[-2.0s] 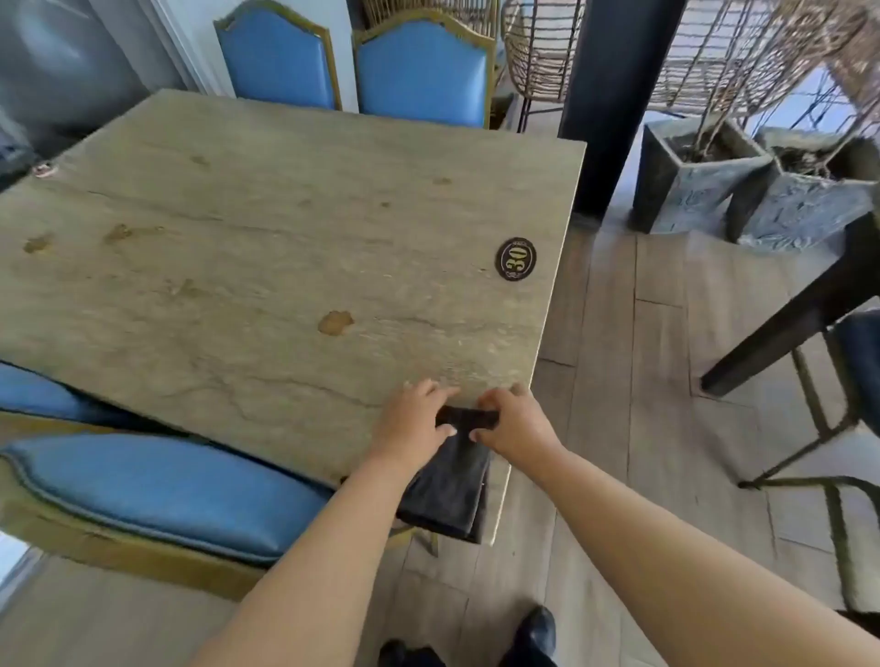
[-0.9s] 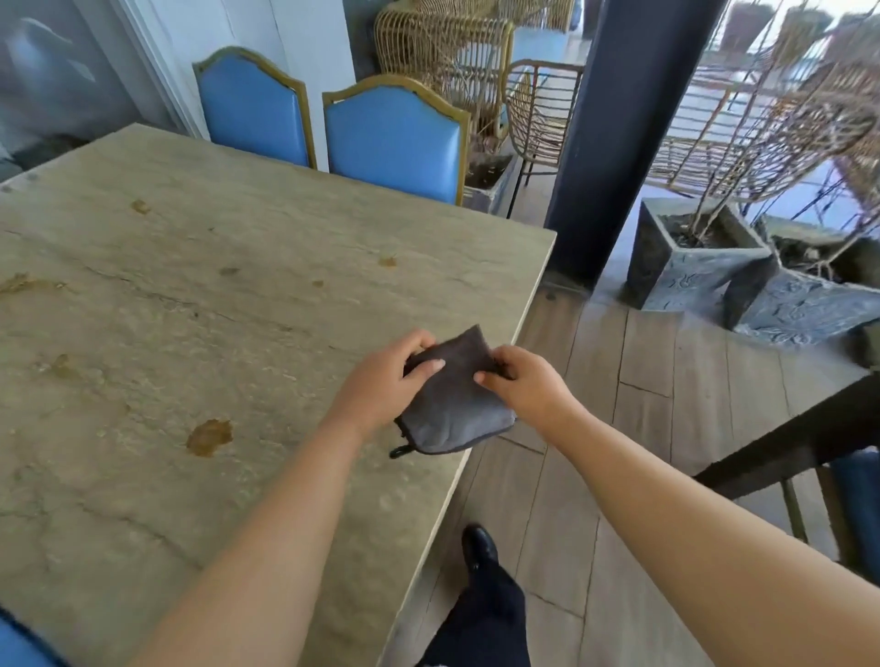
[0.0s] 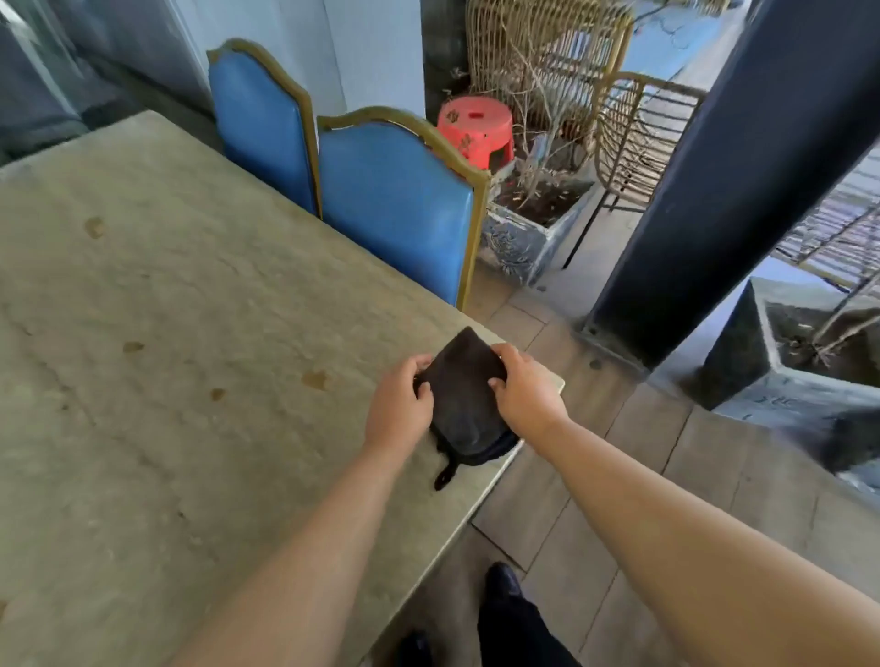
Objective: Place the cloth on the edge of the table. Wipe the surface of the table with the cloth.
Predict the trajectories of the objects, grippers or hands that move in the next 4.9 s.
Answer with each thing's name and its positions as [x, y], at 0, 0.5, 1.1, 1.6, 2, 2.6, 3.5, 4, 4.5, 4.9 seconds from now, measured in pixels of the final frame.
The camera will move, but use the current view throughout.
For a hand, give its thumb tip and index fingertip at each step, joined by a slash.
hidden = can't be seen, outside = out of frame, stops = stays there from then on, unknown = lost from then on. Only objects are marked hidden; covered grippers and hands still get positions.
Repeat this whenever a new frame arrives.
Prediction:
dark brown folded cloth: [465, 395] [468, 355] [372, 351] [283, 337] [242, 349] [282, 374] [448, 408] [502, 374] [424, 319] [319, 288]
left hand: [426, 382]/[431, 358] [410, 402]/[400, 380] [243, 465]/[199, 447] [217, 471]/[177, 455] [208, 473]/[161, 461] [204, 483]/[151, 461] [360, 445]/[338, 423] [409, 449]/[389, 414] [328, 377]/[305, 356] [290, 381]/[244, 367]
right hand: [491, 374]/[489, 345] [439, 384]/[431, 345] [342, 377]/[335, 342] [245, 362]/[246, 328] [236, 380]/[203, 360] [257, 407]/[238, 371] [434, 438]/[413, 404] [477, 400]/[467, 361] [393, 345]/[385, 310] [304, 321]/[282, 297]

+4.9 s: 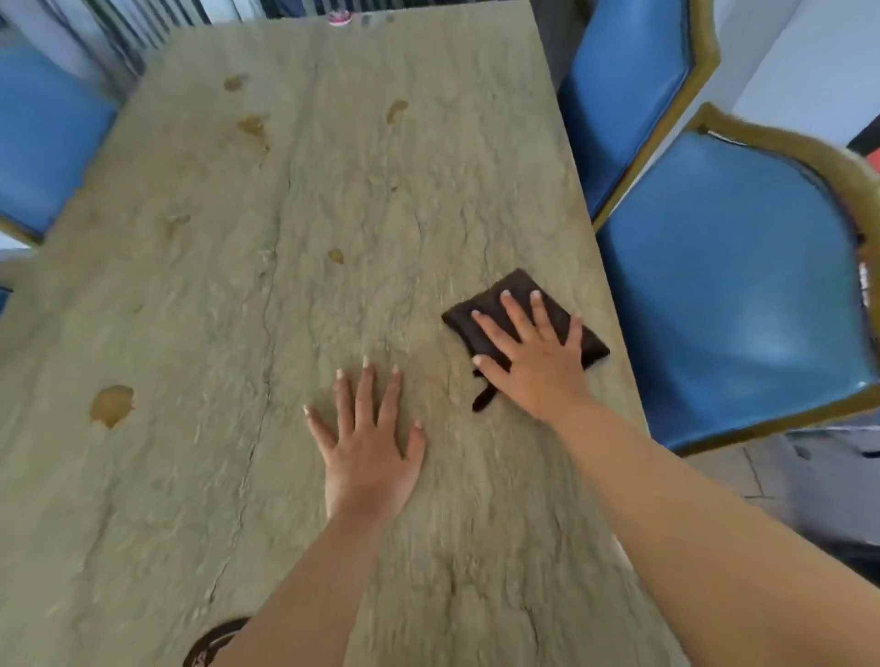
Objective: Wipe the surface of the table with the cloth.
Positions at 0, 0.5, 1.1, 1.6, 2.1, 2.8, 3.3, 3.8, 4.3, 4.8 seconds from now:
dark brown folded cloth: [524, 331] [447, 283] [528, 319] [597, 540] outside [544, 369] [525, 347] [585, 510] [615, 434] [564, 356]
left hand: [414, 417]/[388, 366] [397, 414]/[371, 373] [396, 411]/[379, 363] [492, 548]/[481, 483] [510, 605]/[500, 541] [458, 478]/[430, 431] [547, 342]/[519, 306] [630, 532]/[596, 467] [659, 435]/[639, 387] [599, 335]/[561, 305]
right hand: [479, 357]/[481, 311] [432, 312]/[411, 282] [488, 341]/[493, 298] [577, 597]/[551, 523] outside/[580, 634] [523, 405]/[495, 365] [586, 335]/[577, 292] [625, 376]/[590, 339] [577, 316]/[549, 307] [540, 280]/[495, 269]

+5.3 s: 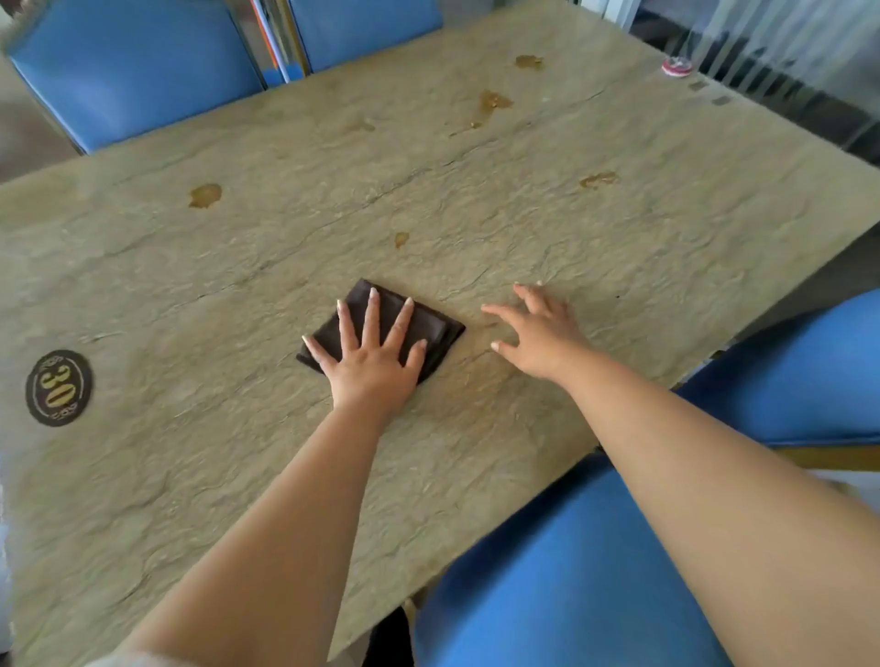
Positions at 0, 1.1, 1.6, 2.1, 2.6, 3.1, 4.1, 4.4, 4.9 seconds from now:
dark brown folded cloth: [381, 340] [520, 389] [587, 322] [615, 293] [581, 278] [658, 299] [603, 205] [703, 286] [758, 242]
left hand: [422, 340]/[408, 301] [547, 413]/[546, 364] [625, 337]/[614, 289] [660, 306]/[634, 267] [622, 269]/[588, 241] [573, 272]/[546, 263] [594, 257]/[543, 251] [582, 263]/[544, 258] [659, 207]/[625, 206]
right hand: [494, 340]/[487, 302] [554, 286]/[534, 266] [623, 259]/[598, 246] [643, 247]/[608, 233] [644, 244]/[612, 225] [637, 321]/[604, 291] [576, 215]/[560, 183] [718, 323]/[669, 310] [763, 275]/[720, 257]

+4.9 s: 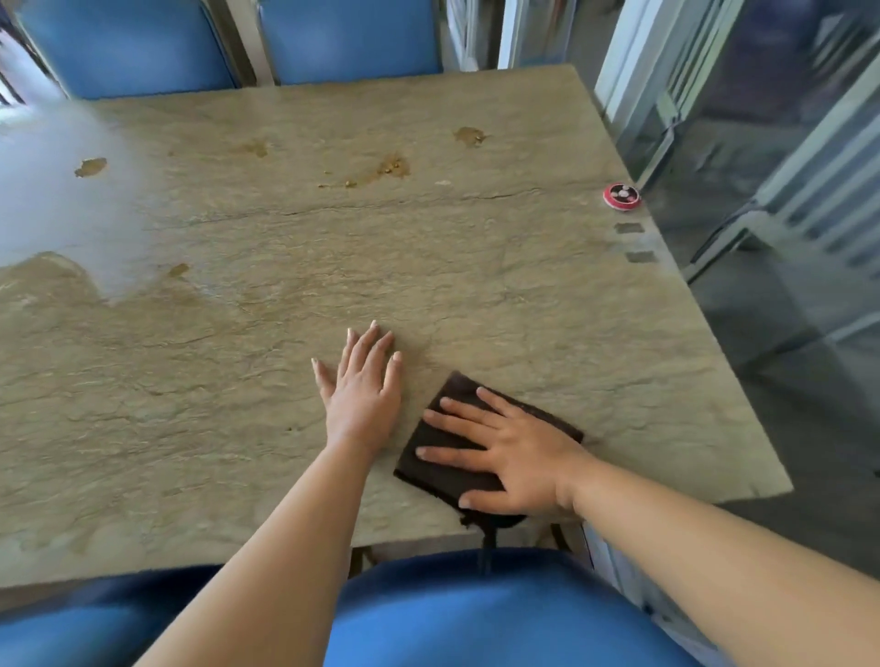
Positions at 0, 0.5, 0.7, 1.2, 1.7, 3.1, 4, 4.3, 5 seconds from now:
dark brown folded cloth: [484, 448] [492, 317] [524, 364] [632, 398] [690, 400] [378, 461] [206, 390] [107, 476] [94, 406]
left hand: [396, 351]/[390, 331] [422, 348]/[409, 309] [426, 342]/[413, 309] [555, 344]/[544, 316] [583, 369]/[555, 318] [250, 397]/[246, 362] [77, 394]/[103, 356] [53, 386]/[89, 361] [110, 421]/[133, 367]
right hand: [458, 491]/[421, 443] [448, 320]/[457, 276] [494, 390]/[472, 347] [581, 409]/[575, 356] [643, 374]/[678, 337] [340, 512]/[307, 460] [148, 389]/[184, 337] [67, 528]/[40, 480] [176, 406]/[207, 376]

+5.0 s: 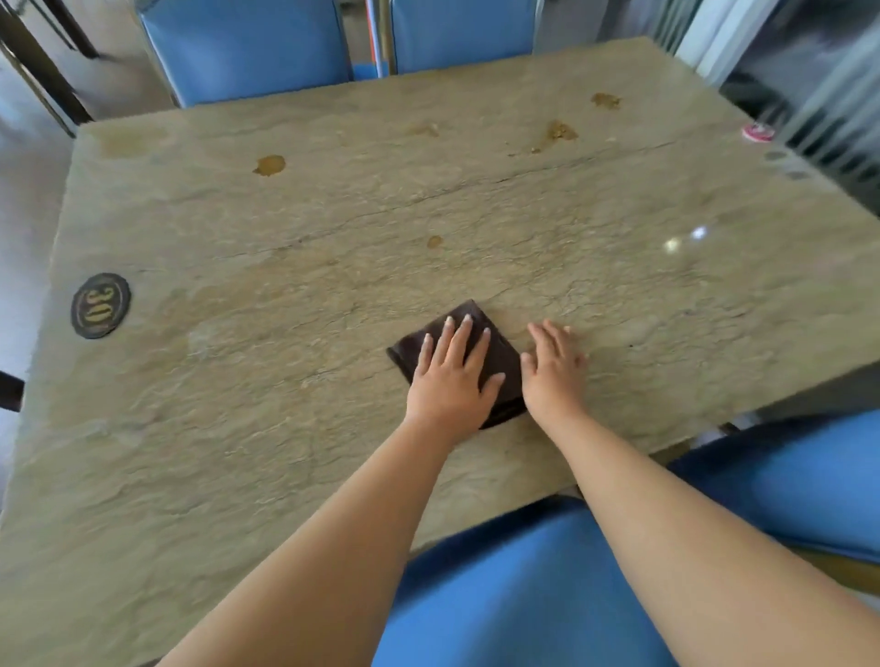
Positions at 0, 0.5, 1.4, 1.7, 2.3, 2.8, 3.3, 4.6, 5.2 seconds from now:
dark brown folded cloth: [459, 363] [408, 376] [198, 374] [212, 373] [195, 237] [239, 241] [151, 233] [106, 148] [133, 145]
left hand: [497, 368]/[481, 322] [446, 391]/[430, 336] [209, 403]/[239, 351] [241, 398]/[253, 346] [204, 253]/[228, 219] [237, 262]/[278, 239] [157, 255]/[187, 219] [99, 169]/[135, 145] [105, 161]/[145, 155]
right hand: [526, 350]/[530, 323] [515, 345]/[529, 318] [354, 396]/[371, 371] [347, 403]/[365, 375] [252, 310]/[288, 294] [256, 294]/[295, 284] [254, 295]/[293, 285] [168, 197]/[201, 185] [180, 179]/[205, 184]

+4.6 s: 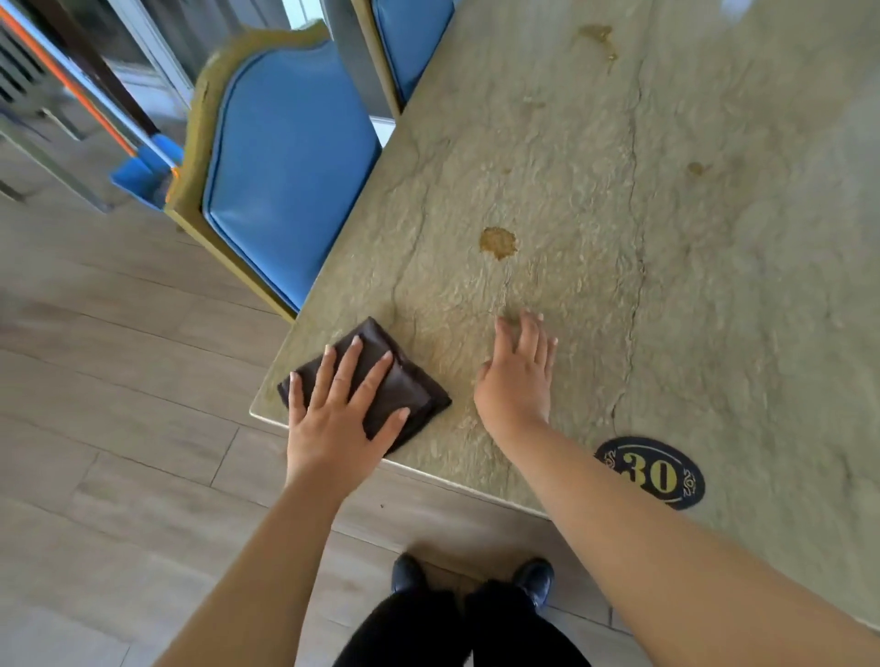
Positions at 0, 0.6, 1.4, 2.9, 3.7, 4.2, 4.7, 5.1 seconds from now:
dark brown folded cloth: [366, 388] [365, 361] [472, 232] [469, 227] [513, 286] [354, 315] [388, 213] [477, 188]
left hand: [402, 409]/[383, 353] [378, 401]/[406, 351] [489, 259]/[509, 220] [484, 249]/[504, 215] [425, 194]/[457, 187] [403, 186]/[455, 186] [432, 141]/[446, 155] [475, 126]/[507, 111]
right hand: [494, 355]/[511, 310] [475, 330]/[502, 310] [573, 287]/[599, 267] [611, 308]/[637, 285] [486, 249]/[538, 249] [314, 309]/[352, 283] [356, 198]/[385, 176] [474, 153]/[512, 157]

